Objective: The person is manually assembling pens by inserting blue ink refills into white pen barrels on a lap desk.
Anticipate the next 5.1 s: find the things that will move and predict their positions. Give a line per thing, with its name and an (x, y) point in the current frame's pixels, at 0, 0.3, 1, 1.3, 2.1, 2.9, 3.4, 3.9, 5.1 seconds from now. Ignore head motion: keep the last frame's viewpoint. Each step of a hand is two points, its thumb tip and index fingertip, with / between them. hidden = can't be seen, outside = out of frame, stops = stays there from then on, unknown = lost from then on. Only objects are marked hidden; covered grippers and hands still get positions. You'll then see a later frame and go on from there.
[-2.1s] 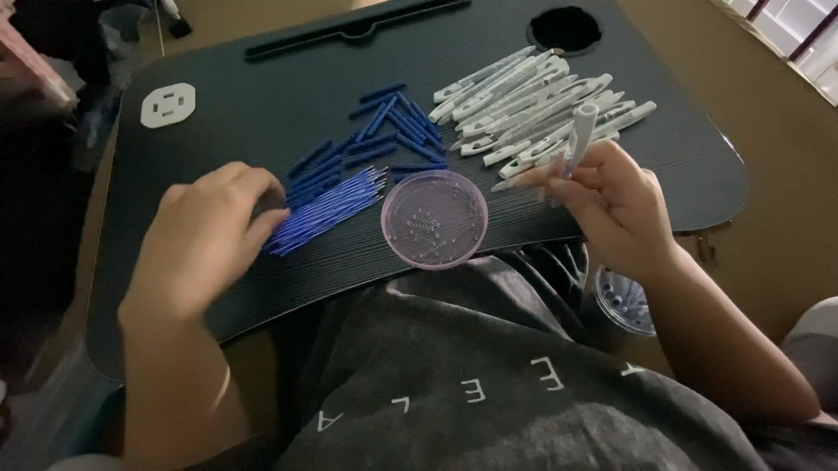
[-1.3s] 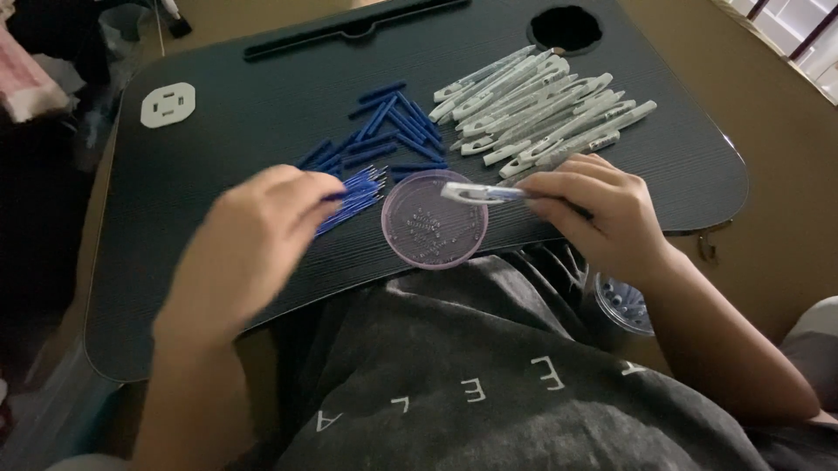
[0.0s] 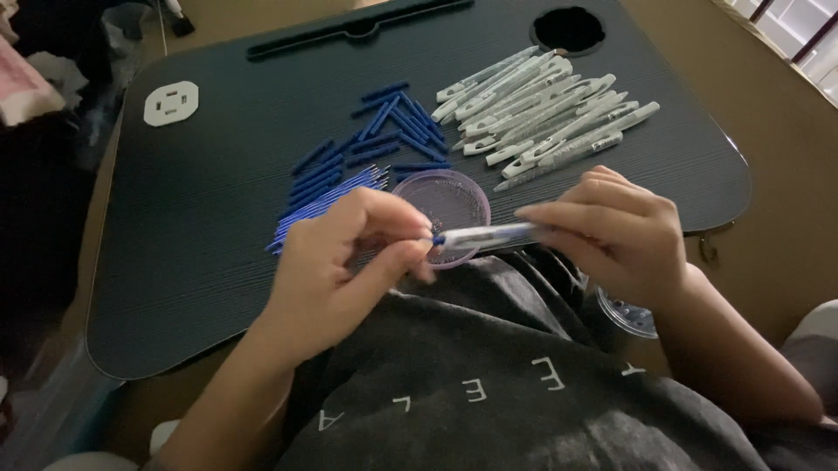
white pen barrel: (526, 233) (522, 253) hidden hidden hidden hidden hidden hidden hidden
white pen barrel: (559, 161) (559, 161) (559, 161) (559, 161) (552, 178) (589, 199) (647, 150) (569, 188) (558, 185)
left hand: (422, 251)/(424, 229) (433, 262)/(432, 265) (411, 271)/(405, 216) (414, 273)/(407, 219) (377, 248)/(369, 197) (419, 239)/(429, 226) (434, 222)/(424, 219) (432, 232)/(430, 222) (432, 230)/(415, 237)
right hand: (539, 234)/(532, 218) (542, 259)/(530, 245) (667, 360)/(724, 342) (676, 331)/(665, 319) (551, 209)/(560, 135) (601, 209)/(594, 181) (649, 166)/(665, 115) (567, 189)/(571, 188) (559, 202)/(565, 191)

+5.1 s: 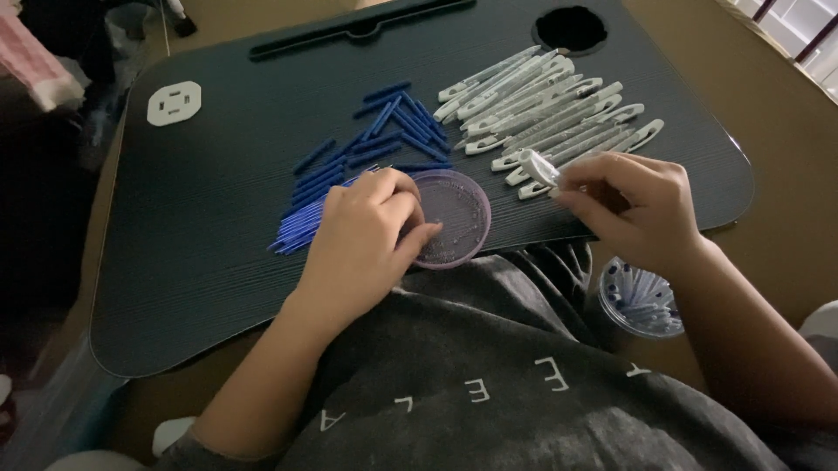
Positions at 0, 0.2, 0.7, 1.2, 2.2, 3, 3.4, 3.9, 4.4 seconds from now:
white pen barrel: (560, 183) (557, 183) (532, 209) (550, 191) (549, 194) (534, 207) (566, 177) (566, 179) (538, 199)
thin blue ink refill: hidden hidden hidden hidden (398, 207) (439, 227) hidden hidden hidden
left hand: (434, 229)/(417, 236) (427, 205)/(414, 214) (437, 221)/(448, 209) (444, 229)/(437, 200) (379, 226)/(376, 219) (424, 248)/(434, 211) (298, 170)/(298, 163) (296, 188)/(290, 191) (409, 229)/(417, 210)
right hand: (561, 201)/(567, 190) (560, 198)/(563, 192) (543, 218)/(542, 206) (550, 207)/(554, 195) (557, 198)/(551, 189) (541, 208)/(539, 201) (564, 188)/(570, 177) (566, 190)/(568, 178) (552, 202)/(542, 194)

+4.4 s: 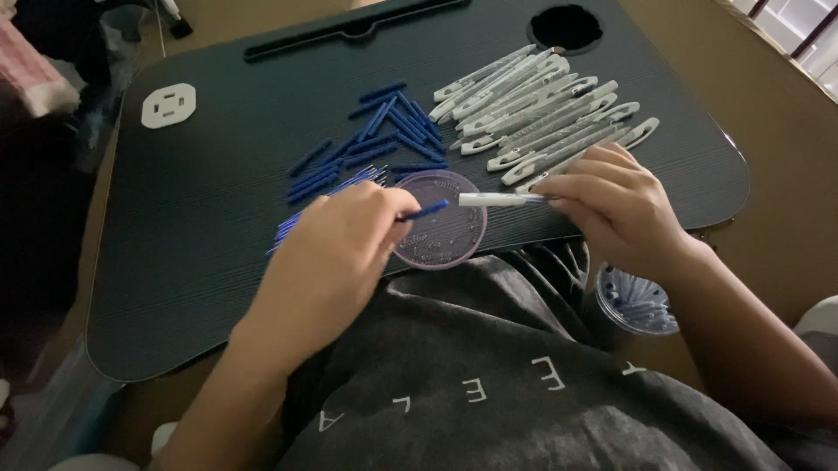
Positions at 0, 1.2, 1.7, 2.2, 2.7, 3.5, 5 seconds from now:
white pen barrel: (536, 199) (556, 226) (542, 257) hidden hidden hidden hidden
white pen barrel: (619, 143) (619, 143) (619, 143) (619, 143) (619, 143) (620, 175) (552, 229)
short blue pen plug: (423, 211) (448, 233) hidden hidden hidden hidden hidden
left hand: (408, 229)/(415, 210) (425, 247)/(431, 229) (445, 277)/(446, 281) (423, 268)/(422, 225) (419, 263)/(414, 217) (427, 244)/(423, 232) (423, 214)/(413, 198)
right hand: (550, 202)/(540, 194) (576, 225)/(561, 208) (565, 251)/(560, 244) (730, 359)/(705, 314) (691, 313)/(682, 317) (642, 206)/(617, 162) (583, 240)/(582, 225)

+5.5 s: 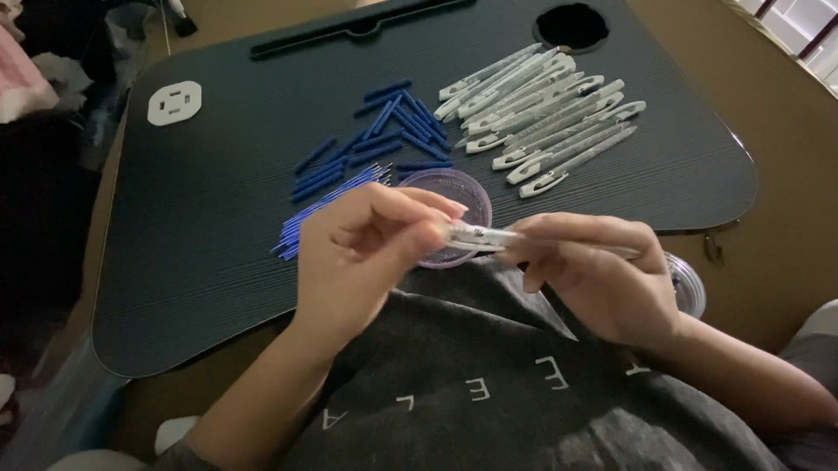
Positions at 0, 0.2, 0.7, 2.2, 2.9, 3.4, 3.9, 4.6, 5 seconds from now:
white pen barrel: (545, 243) (527, 243) (583, 189) (600, 141) (534, 186) (582, 158) (583, 161) (540, 181) (531, 191)
short blue pen plug: hidden hidden hidden hidden hidden hidden hidden (356, 178) (415, 198)
thin blue ink refill: hidden hidden hidden (335, 209) (402, 204) hidden hidden hidden hidden
left hand: (435, 237)/(432, 223) (445, 254)/(429, 222) (381, 207)/(377, 201) (323, 204)/(317, 206) (387, 222)/(380, 206) (289, 159)/(293, 158) (292, 190)/(288, 181) (341, 193)/(333, 182) (385, 223)/(382, 209)
right hand: (572, 252)/(533, 228) (542, 261)/(528, 238) (562, 194)/(563, 184) (575, 173)/(580, 160) (545, 183)/(541, 173) (558, 174)/(566, 165) (561, 177)/(566, 171) (546, 188)/(543, 175) (539, 195)/(534, 184)

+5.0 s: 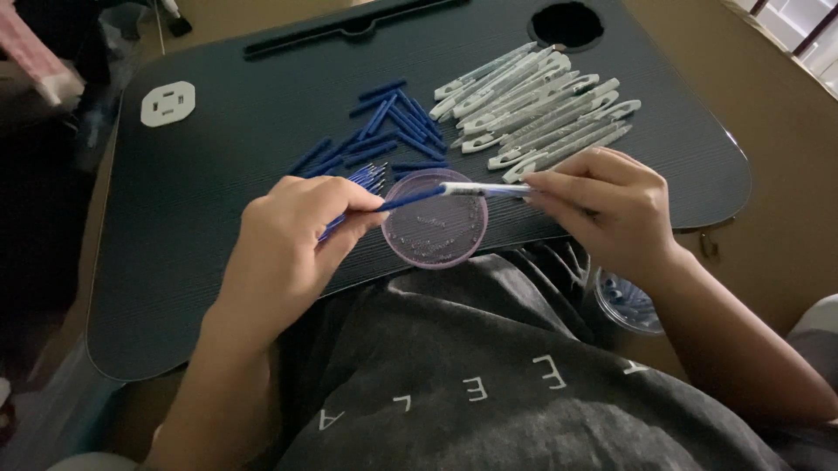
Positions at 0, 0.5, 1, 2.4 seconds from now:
white pen barrel: (525, 191) (517, 219) (522, 270) (695, 291)
short blue pen plug: (411, 199) (411, 223) hidden hidden
left hand: (381, 223)/(378, 210) (385, 234)/(386, 223) (421, 260)/(422, 275) (437, 289)/(418, 233)
right hand: (535, 195)/(531, 184) (538, 212)/(537, 211) (553, 270)/(561, 277) (682, 314)/(658, 304)

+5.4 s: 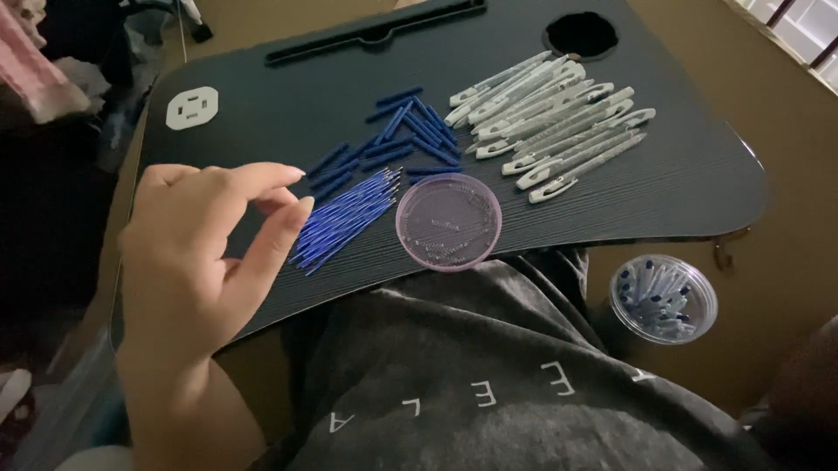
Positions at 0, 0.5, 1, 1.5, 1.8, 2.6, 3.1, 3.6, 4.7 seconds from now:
white pen barrel: (588, 167) (597, 179) (624, 153) (597, 175) (596, 182) (558, 215) (542, 241) (623, 146) (553, 202)
left hand: (305, 203)/(296, 177) (340, 245)/(337, 236) (396, 225)/(405, 222) (443, 234)/(447, 234) (445, 234)/(444, 233) (455, 236)/(458, 229) (475, 254)/(473, 223) (340, 235)/(336, 214) (371, 228)/(366, 227)

